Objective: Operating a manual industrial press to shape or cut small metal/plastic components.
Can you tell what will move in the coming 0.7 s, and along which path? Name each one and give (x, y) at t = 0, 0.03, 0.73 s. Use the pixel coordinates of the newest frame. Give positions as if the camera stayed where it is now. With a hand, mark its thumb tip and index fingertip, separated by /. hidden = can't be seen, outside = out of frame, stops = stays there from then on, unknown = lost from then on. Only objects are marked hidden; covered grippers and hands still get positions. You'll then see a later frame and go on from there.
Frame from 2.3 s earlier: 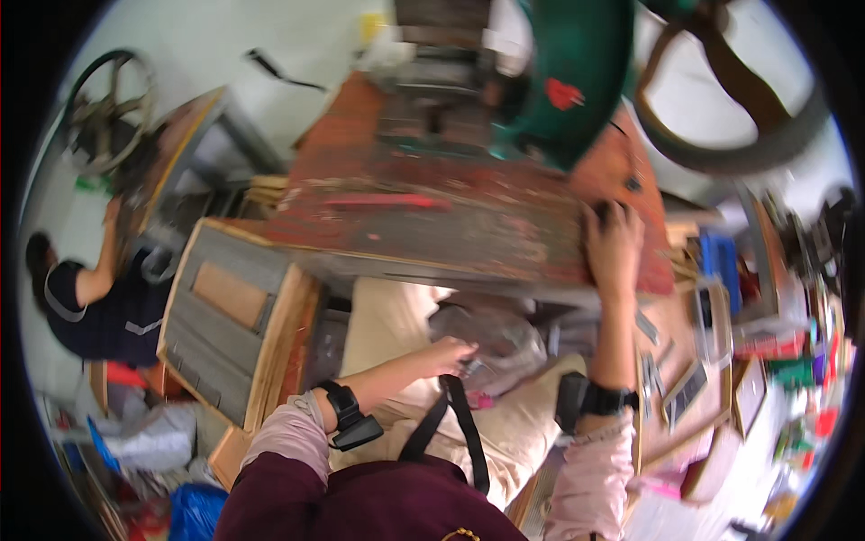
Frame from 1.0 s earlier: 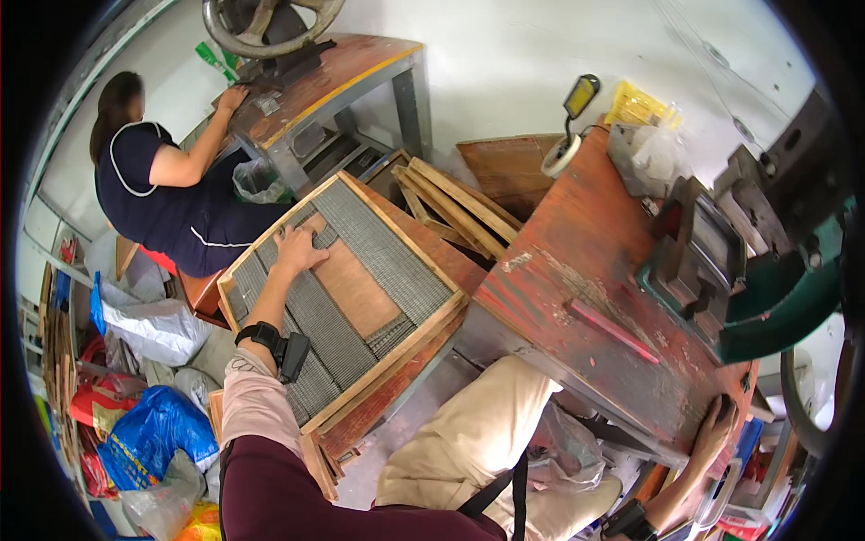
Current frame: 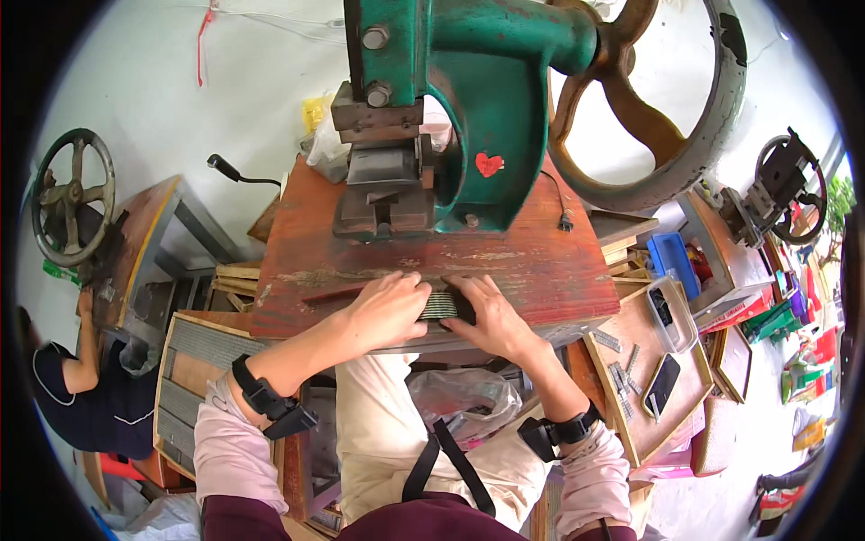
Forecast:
bundle of grey metal strips: (441, 303) (440, 302) (371, 162)
left hand: (419, 329)/(415, 301) (419, 329)/(414, 301) (353, 179)/(323, 138)
right hand: (452, 326)/(451, 272) (453, 325)/(452, 273) (390, 175)/(432, 124)

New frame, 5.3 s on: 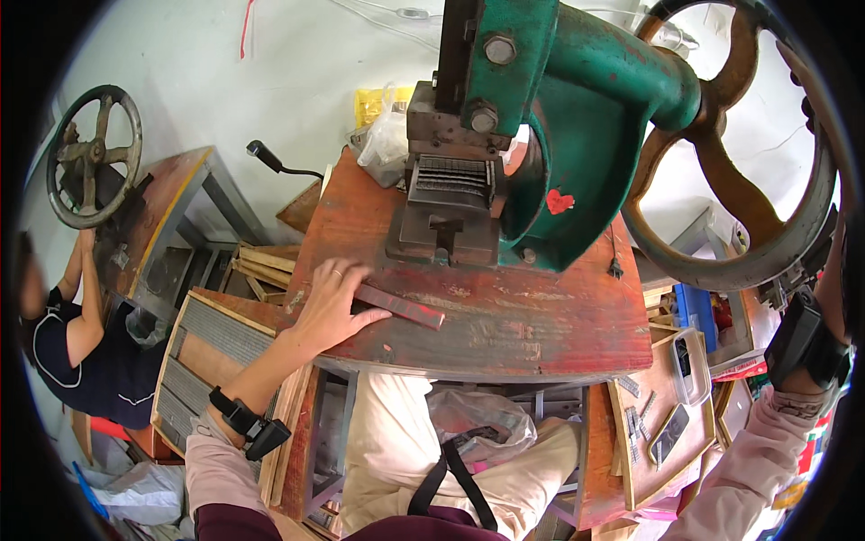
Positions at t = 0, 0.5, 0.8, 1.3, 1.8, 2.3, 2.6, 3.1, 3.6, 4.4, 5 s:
red flat stick: (395, 304) (410, 283) stops
bundle of grey metal strips: (451, 177) (470, 187) (458, 188) (444, 345) (483, 386) (483, 401) (464, 423) hidden hidden hidden hidden
left hand: (383, 309)/(370, 267) (469, 215)/(461, 171) (456, 207)/(448, 174) (427, 309)/(470, 321) (471, 355)/(506, 366) (477, 373)/(507, 379) (466, 404)/(477, 414) (474, 428)/(472, 431) (268, 388)/(263, 380) (271, 397)/(267, 385) (273, 395)/(272, 387)

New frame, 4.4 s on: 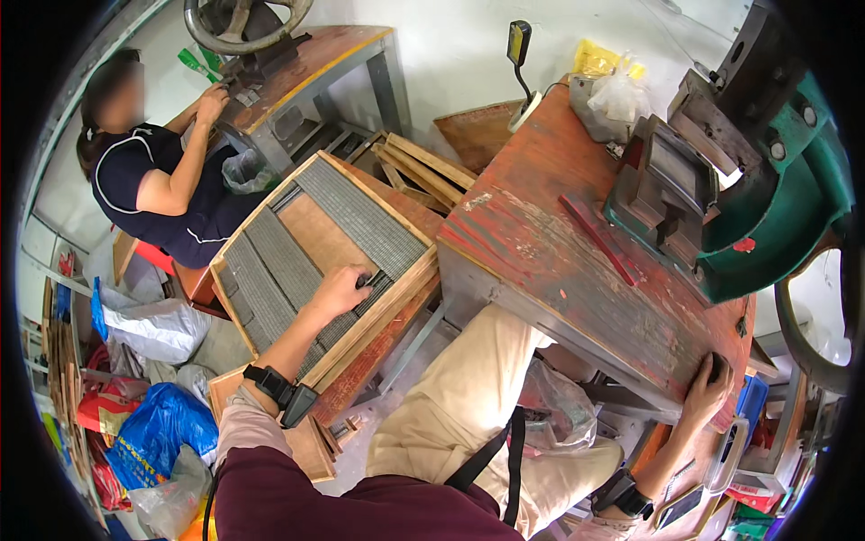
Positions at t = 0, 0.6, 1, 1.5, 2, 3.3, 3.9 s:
red flat stick: (597, 241) (597, 241) (597, 241) (597, 241) (597, 241) (597, 241) (651, 175)
bundle of grey metal strips: (370, 284) (364, 279) (365, 283) (370, 282) (399, 255) (672, 159) (669, 158)
left hand: (368, 289)/(368, 275) (369, 288)/(371, 280) (370, 298)/(370, 274) (366, 297)/(367, 270) (400, 274)/(407, 243) (652, 146)/(633, 78) (630, 173)/(624, 147)
right hand: (712, 357)/(716, 356) (710, 358)/(714, 357) (711, 359)/(715, 357) (709, 358)/(714, 356) (702, 357)/(710, 354) (687, 181)/(718, 168) (694, 177)/(721, 165)

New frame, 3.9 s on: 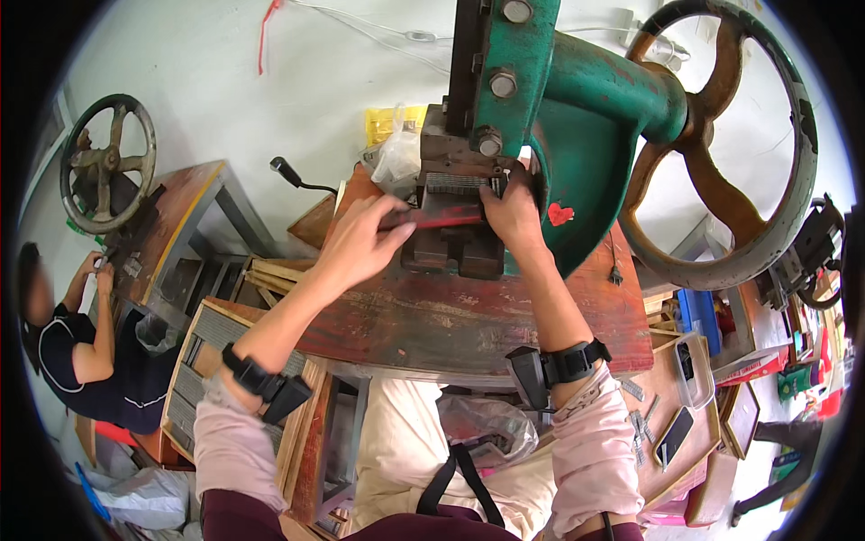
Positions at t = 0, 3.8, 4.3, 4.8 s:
red flat stick: (432, 216) (419, 314) stops
large spoked press handwheel: (695, 124) hidden hidden (702, 149)
bundle of grey metal strips: (454, 185) (474, 200) (472, 200) (418, 298)
left hand: (409, 228)/(398, 208) (474, 224)/(462, 184) (460, 214)/(463, 189) (392, 280)/(416, 270)

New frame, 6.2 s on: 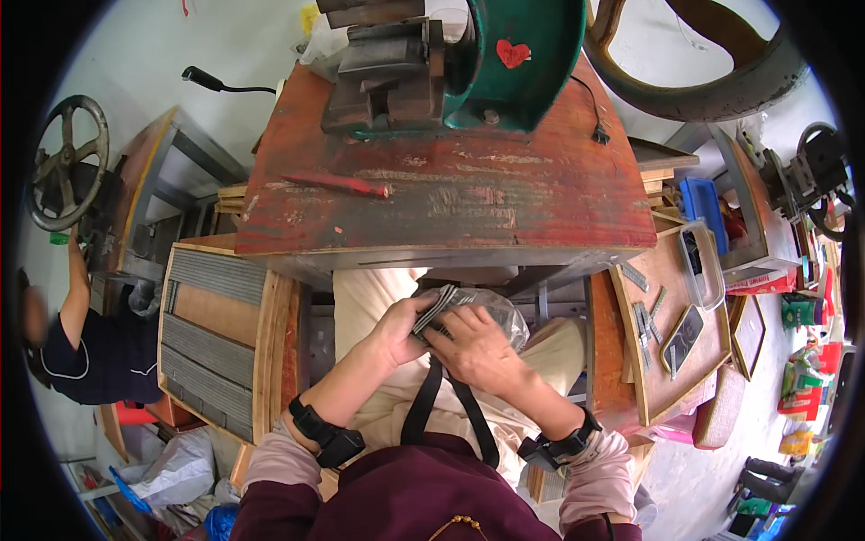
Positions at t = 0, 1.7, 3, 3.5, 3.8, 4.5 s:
clear plastic bag: (487, 315) (470, 321) stops
left hand: (437, 297)/(454, 295) (457, 294)/(464, 302) (521, 354)/(528, 332) (449, 299)/(449, 278) (278, 297)/(271, 288) (245, 305)/(236, 290)
right hand: (442, 350)/(432, 334) (491, 322)/(486, 315) (544, 361)/(547, 348) (645, 413)/(645, 408) (665, 381)/(671, 383) (616, 272)/(629, 262)

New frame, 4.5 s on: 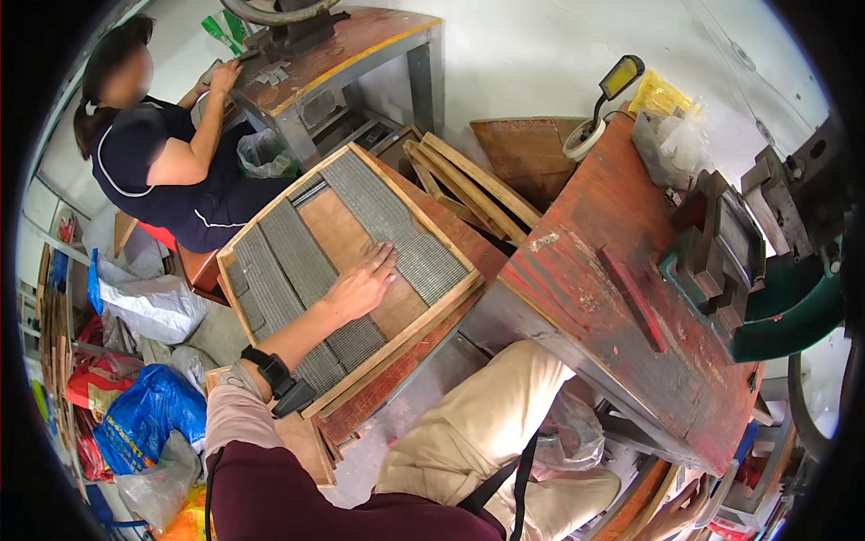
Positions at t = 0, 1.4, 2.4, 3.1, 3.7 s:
red flat stick: (631, 298) (631, 298) (631, 298) (631, 298) (694, 262)
bundle of grey metal strips: (399, 250) (631, 338) (668, 359) (714, 222) (710, 224)
left hand: (393, 276)/(393, 253) (623, 365)/(666, 324) (662, 370)/(705, 333) (709, 217)/(710, 147) (673, 251)/(693, 238)
right hand: (698, 481)/(707, 478) (694, 433)/(720, 419) (682, 390)/(717, 355) (737, 252)/(772, 237) (742, 258)/(769, 244)

